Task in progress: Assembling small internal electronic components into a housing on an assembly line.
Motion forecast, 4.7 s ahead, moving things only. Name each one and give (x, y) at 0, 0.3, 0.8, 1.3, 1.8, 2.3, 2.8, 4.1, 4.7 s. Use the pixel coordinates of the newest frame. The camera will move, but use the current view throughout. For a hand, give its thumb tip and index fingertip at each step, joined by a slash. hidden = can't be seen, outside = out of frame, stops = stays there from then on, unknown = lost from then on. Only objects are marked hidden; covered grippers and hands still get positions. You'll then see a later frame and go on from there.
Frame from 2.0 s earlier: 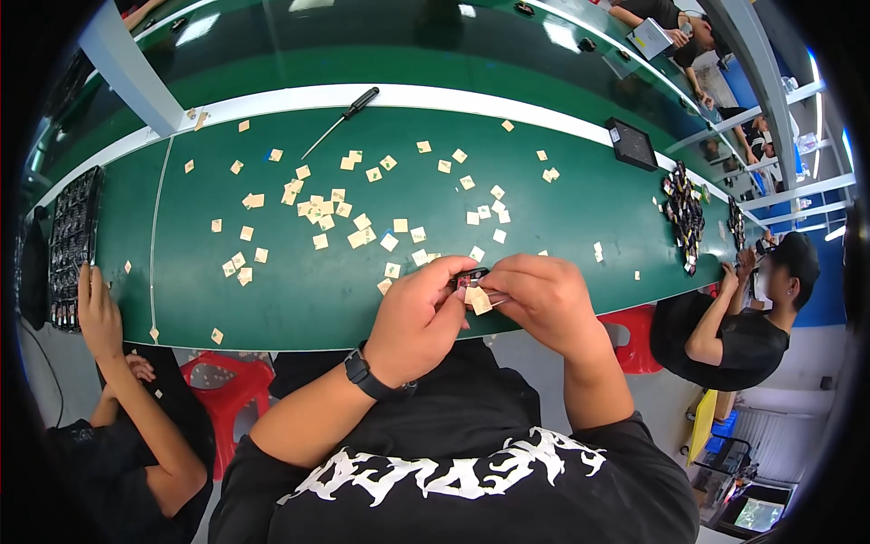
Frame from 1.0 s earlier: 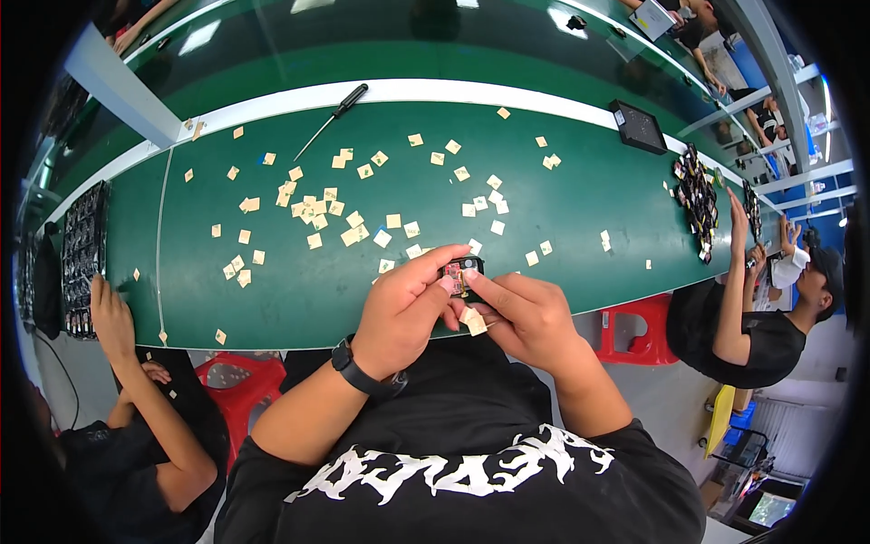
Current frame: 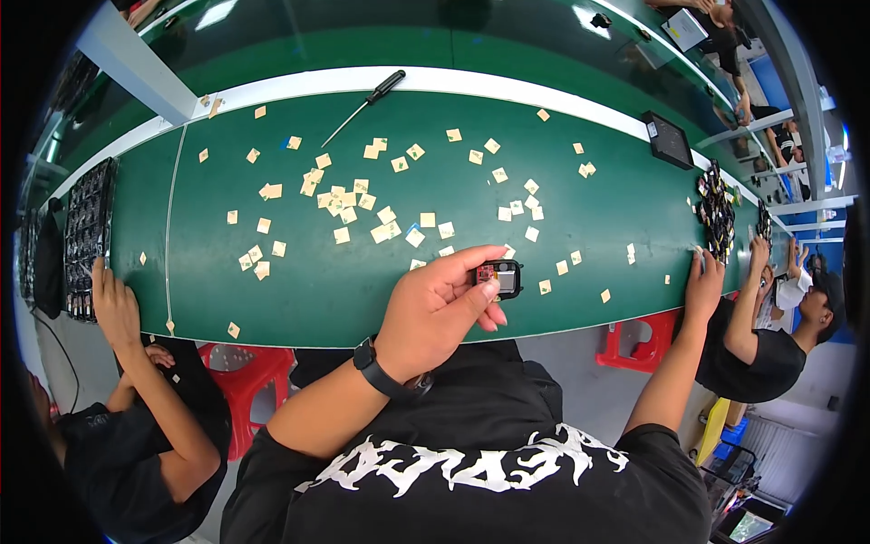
black watch housing with circuit board: (498, 279) (489, 289) (434, 339) (180, 267) (160, 270) (149, 275) hidden hidden hidden
black watch housing with circuit board: hidden hidden hidden hidden (699, 235) (413, 302) (360, 270) (338, 274) (338, 284)
metal tweezers with paper squares stuck on: (700, 254) (706, 255) (711, 241) (705, 245) (697, 251) (466, 354) (427, 289) (425, 283) (433, 270)
left hand: (491, 289)/(502, 256) (470, 306)/(494, 259) (438, 357)/(465, 294) (197, 268)/(191, 240) (145, 258)/(134, 253) (405, 289)/(431, 253) (380, 278)/(361, 249) (366, 273)/(354, 255) (372, 279)/(357, 261)
right hand: (697, 256)/(708, 249) (704, 256)/(712, 247) (711, 247)/(715, 239) (716, 243)/(720, 237) (698, 258)/(705, 245) (469, 310)/(463, 302) (433, 296)/(420, 313) (417, 291)/(432, 283) (396, 281)/(395, 271)

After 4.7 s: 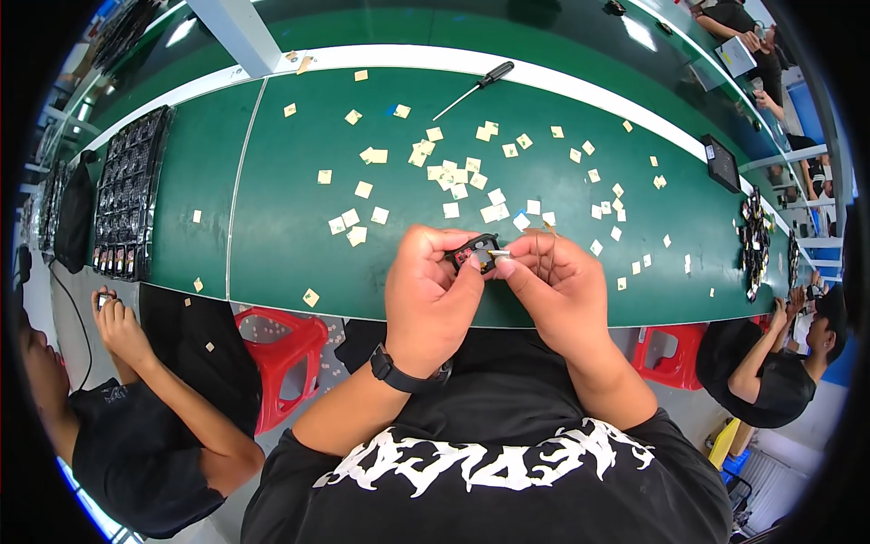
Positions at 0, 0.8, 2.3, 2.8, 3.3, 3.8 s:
black watch housing with circuit board: (473, 256) (479, 258) (427, 246) (220, 234) stops
black watch housing with circuit board: hidden hidden hidden (732, 220) (598, 285) (537, 255)
metal tweezers with paper squares stuck on: (538, 256) (539, 249) hidden hidden (636, 347) (603, 280)
left hand: (475, 259)/(463, 239) (477, 273)/(475, 245) (381, 249)/(374, 229) (190, 237)/(171, 230) (566, 282)/(564, 250) (531, 274)/(537, 230)
right hand: (502, 262)/(500, 252) (491, 260)/(501, 255) (730, 240)/(743, 234) (738, 231)/(740, 226) (640, 301)/(639, 283) (597, 295)/(587, 298)

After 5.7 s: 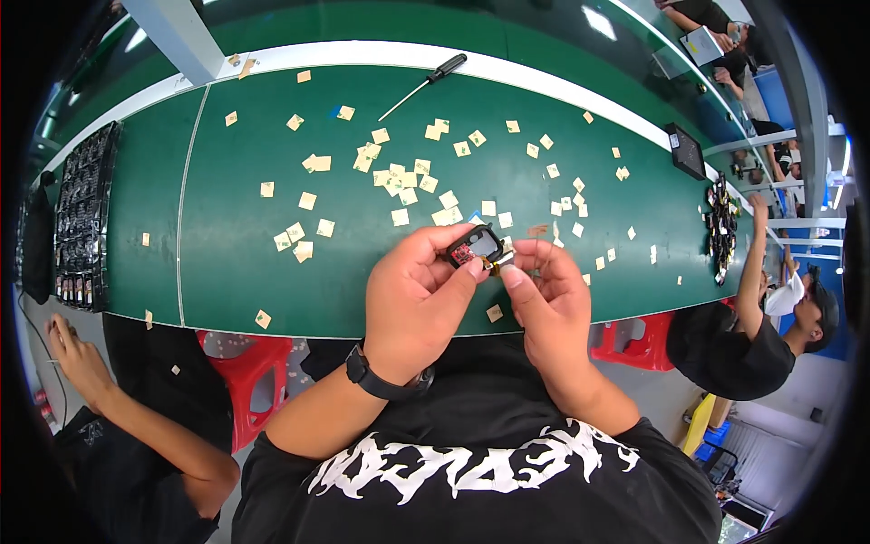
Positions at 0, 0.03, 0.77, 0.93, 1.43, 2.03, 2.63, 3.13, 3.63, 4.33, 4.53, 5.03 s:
black watch housing with circuit board: (474, 249) (476, 248) (470, 253) (471, 249) (479, 254) (492, 256) (502, 269) (488, 286) (247, 240) (142, 249) (152, 244) (152, 244)
black watch housing with circuit board: hidden hidden hidden hidden hidden hidden hidden hidden hidden (679, 226) (599, 240) (486, 265)
metal tweezers with paper squares stuck on: (536, 253) (533, 253) (557, 261) (549, 253) (537, 231) (515, 229) (676, 252) hidden hidden (682, 254) (612, 301) (585, 276)
left hand: (475, 262)/(473, 228) (475, 263)/(473, 229) (478, 271)/(482, 245) (477, 273)/(482, 238) (476, 275)/(483, 235) (469, 276)/(478, 236) (481, 280)/(485, 237) (491, 285)/(492, 264) (272, 242)/(251, 200) (139, 257)/(124, 239) (281, 252)/(281, 221) (479, 268)/(481, 238)
right hand: (511, 274)/(516, 252) (507, 274)/(511, 251) (504, 266)/(504, 255) (500, 261)/(500, 248) (488, 251)/(503, 243) (483, 255)/(489, 250) (670, 251)/(665, 252) (701, 261)/(714, 260) (709, 246)/(715, 242) (682, 251)/(686, 233) (606, 263)/(608, 251) (564, 272)/(562, 247)

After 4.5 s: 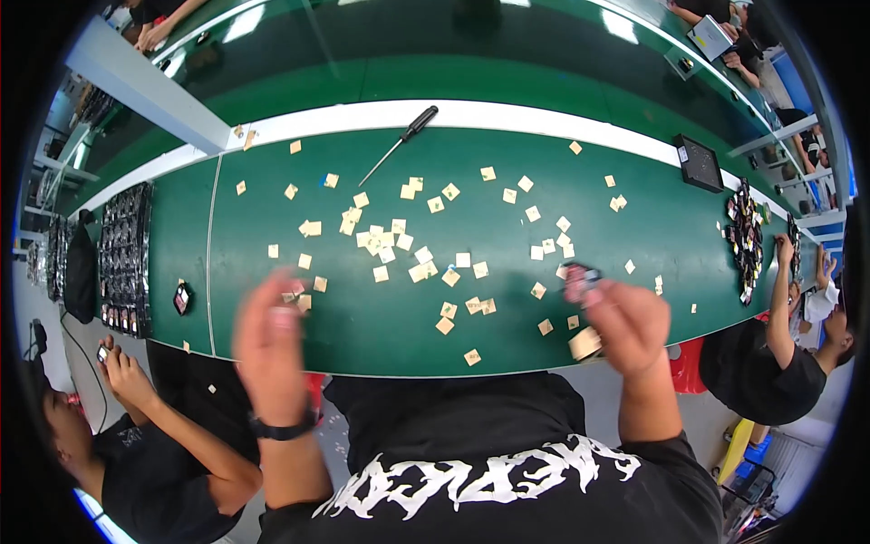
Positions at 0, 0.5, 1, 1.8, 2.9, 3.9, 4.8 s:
black watch housing with circuit board: (582, 283) (460, 314) (467, 310) (465, 317) (470, 318) (471, 311) (471, 318)
metal tweezers with paper squares stuck on: (594, 345) (555, 325) (527, 324) (505, 327) (533, 305) (516, 327) (518, 295)
left hand: (283, 305)/(286, 277) (451, 318)/(457, 289) (462, 324)/(462, 295) (459, 328)/(461, 303) (463, 325)/(477, 295) (458, 320)/(472, 291) (454, 333)/(472, 296)
right hand: (592, 306)/(588, 296) (535, 321)/(531, 297) (517, 327)/(517, 320) (485, 336)/(495, 338) (494, 322)/(494, 315) (488, 325)/(496, 321) (478, 316)/(484, 303)

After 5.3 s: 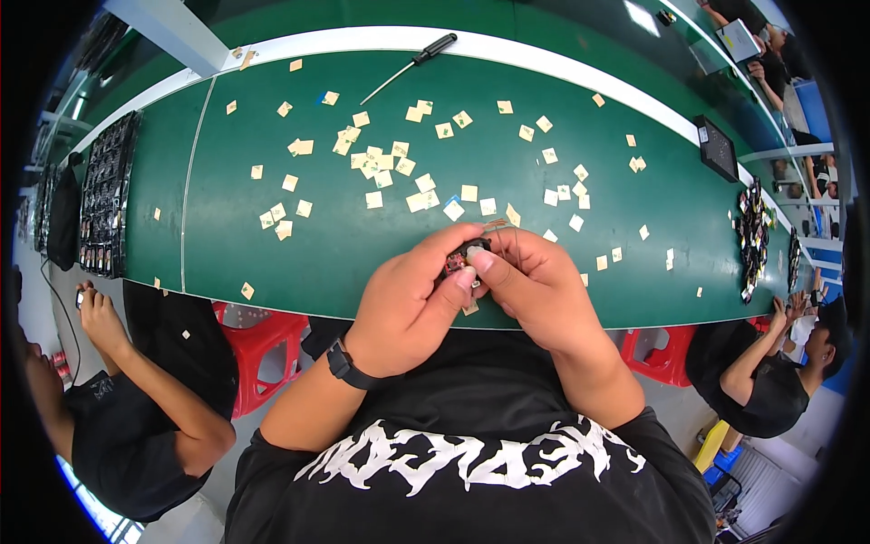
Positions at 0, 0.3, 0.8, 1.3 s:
black watch housing with circuit board: (468, 261) (466, 270) (472, 288) (272, 259)
metal tweezers with paper squares stuck on: (510, 245) (523, 245) (534, 259) (689, 261)
left hand: (470, 277)/(475, 234) (448, 279)/(474, 236) (445, 313)/(491, 256) (263, 266)/(266, 231)
right hand: (478, 256)/(469, 270) (497, 253)/(478, 268) (500, 273)/(485, 278) (698, 259)/(693, 252)

